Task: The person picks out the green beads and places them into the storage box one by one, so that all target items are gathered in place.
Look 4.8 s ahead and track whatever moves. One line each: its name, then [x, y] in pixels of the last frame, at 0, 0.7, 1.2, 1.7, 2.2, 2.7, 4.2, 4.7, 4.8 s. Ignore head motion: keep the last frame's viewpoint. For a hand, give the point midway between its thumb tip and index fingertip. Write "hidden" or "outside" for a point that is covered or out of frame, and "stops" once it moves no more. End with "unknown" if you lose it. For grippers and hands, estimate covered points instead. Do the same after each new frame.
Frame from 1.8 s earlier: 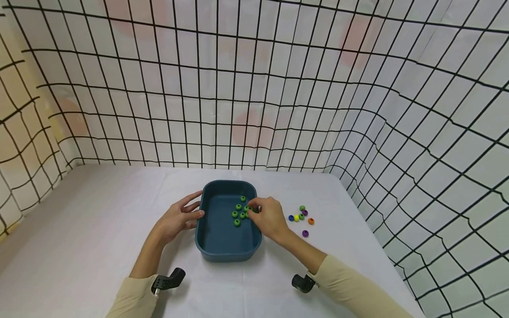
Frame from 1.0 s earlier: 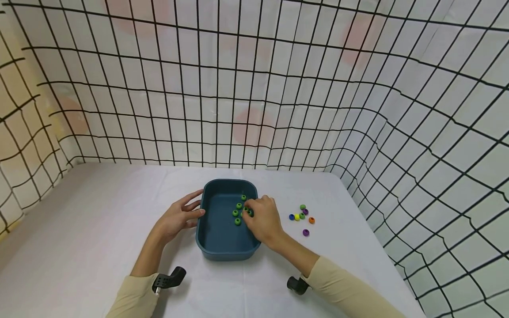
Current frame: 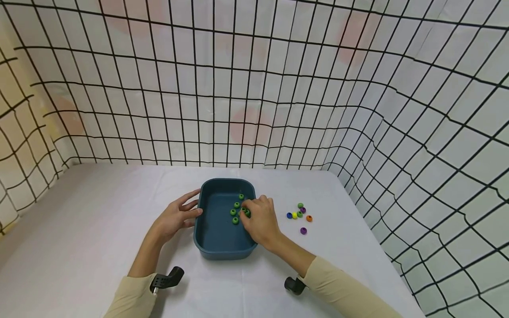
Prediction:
green bead: [243, 209] [244, 210] [244, 209] [246, 228] stops
right hand: [245, 209] [245, 209] [246, 207] [265, 199] [287, 203] [302, 208] [302, 213] [302, 209] [301, 208]

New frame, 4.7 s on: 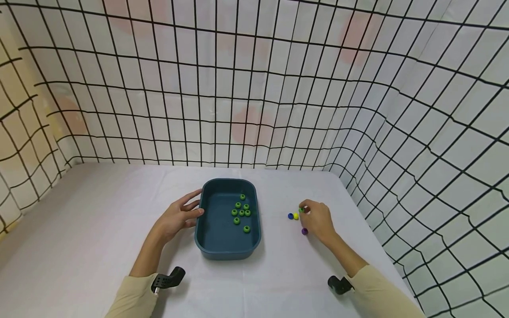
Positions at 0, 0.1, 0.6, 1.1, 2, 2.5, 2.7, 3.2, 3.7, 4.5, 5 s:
green bead: [301, 209] [299, 209] [291, 204] [276, 199] [254, 202] [247, 207] [247, 208] [248, 210] [247, 212] [246, 212] [241, 217]
right hand: [303, 210] [302, 209] [293, 204] [279, 200] [256, 202] [249, 207] [249, 209] stops

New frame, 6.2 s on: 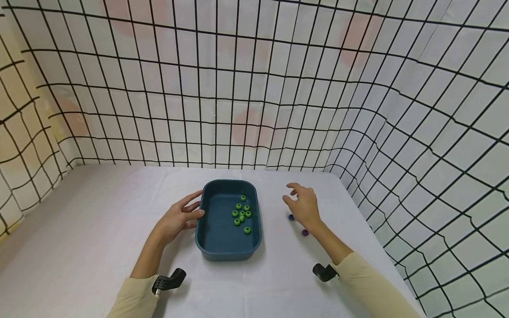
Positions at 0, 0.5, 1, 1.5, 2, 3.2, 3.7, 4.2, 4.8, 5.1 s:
green bead: hidden hidden hidden [303, 207] [303, 207] [293, 200] [281, 198] [269, 197] [254, 199] [246, 205]
right hand: [288, 192] [301, 193] [305, 198] [305, 204] [304, 206] [295, 199] [284, 197] [271, 196] [257, 198] [249, 204]

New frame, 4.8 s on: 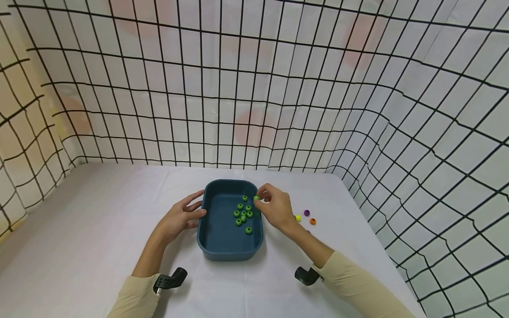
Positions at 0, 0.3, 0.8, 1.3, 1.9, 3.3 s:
green bead: [256, 199] [248, 205] [240, 209] [235, 212] [233, 214] [229, 225]
right hand: [260, 198] [251, 204] [242, 209] [238, 212] [235, 214] [234, 214]

